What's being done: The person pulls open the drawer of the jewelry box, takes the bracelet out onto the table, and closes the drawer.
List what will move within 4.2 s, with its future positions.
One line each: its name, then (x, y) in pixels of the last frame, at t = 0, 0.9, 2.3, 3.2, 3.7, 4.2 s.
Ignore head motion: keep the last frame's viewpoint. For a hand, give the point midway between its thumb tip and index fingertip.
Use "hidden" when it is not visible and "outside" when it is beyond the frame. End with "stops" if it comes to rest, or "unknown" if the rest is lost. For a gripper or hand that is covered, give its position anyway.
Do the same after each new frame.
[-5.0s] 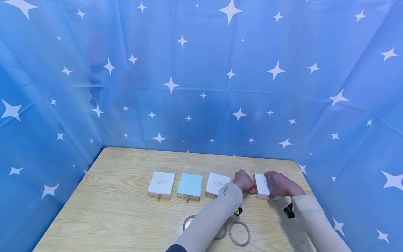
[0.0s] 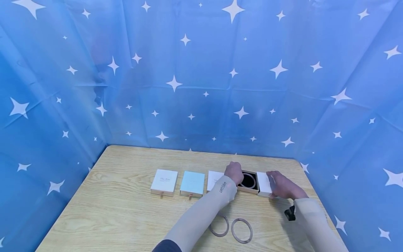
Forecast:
left hand: (245, 177) (248, 176) (258, 186) stops

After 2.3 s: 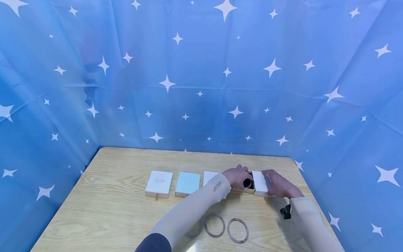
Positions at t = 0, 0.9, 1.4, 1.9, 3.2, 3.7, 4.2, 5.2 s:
translucent mauve bangle bracelet: (247, 181) (247, 182) (247, 182) (247, 182) (255, 187) (258, 208) (261, 225) (259, 227)
left hand: (253, 185) (253, 185) (252, 185) (253, 186) (264, 192) (268, 212) (271, 229) (271, 233)

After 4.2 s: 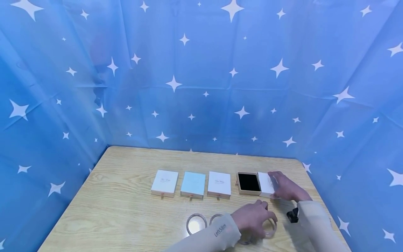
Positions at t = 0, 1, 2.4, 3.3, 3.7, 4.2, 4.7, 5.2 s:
left hand: (277, 232) (277, 236) (253, 174) (246, 181) (246, 181) (246, 183) stops

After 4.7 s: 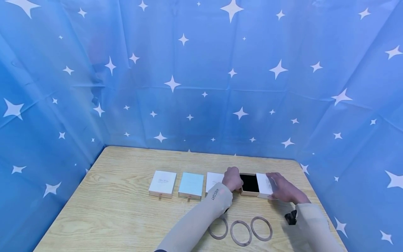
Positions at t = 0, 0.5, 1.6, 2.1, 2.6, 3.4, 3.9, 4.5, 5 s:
left hand: (245, 184) (246, 185) (251, 185) (254, 185) (256, 185) (260, 187) (262, 190) (259, 179) (265, 174)
right hand: (273, 187) (273, 187) (273, 187) (273, 187) (273, 187) (273, 187) (273, 188) (272, 186) (281, 179)

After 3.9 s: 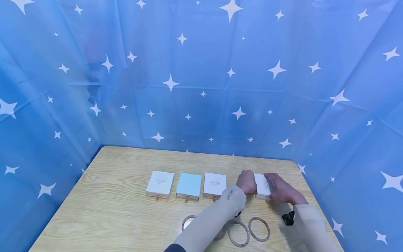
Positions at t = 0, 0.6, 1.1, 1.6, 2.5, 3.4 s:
left hand: (260, 190) (257, 180) (263, 175) (264, 176) (259, 179) (256, 187)
right hand: (271, 188) (270, 187) (279, 179) (281, 190) (279, 189) (275, 185)

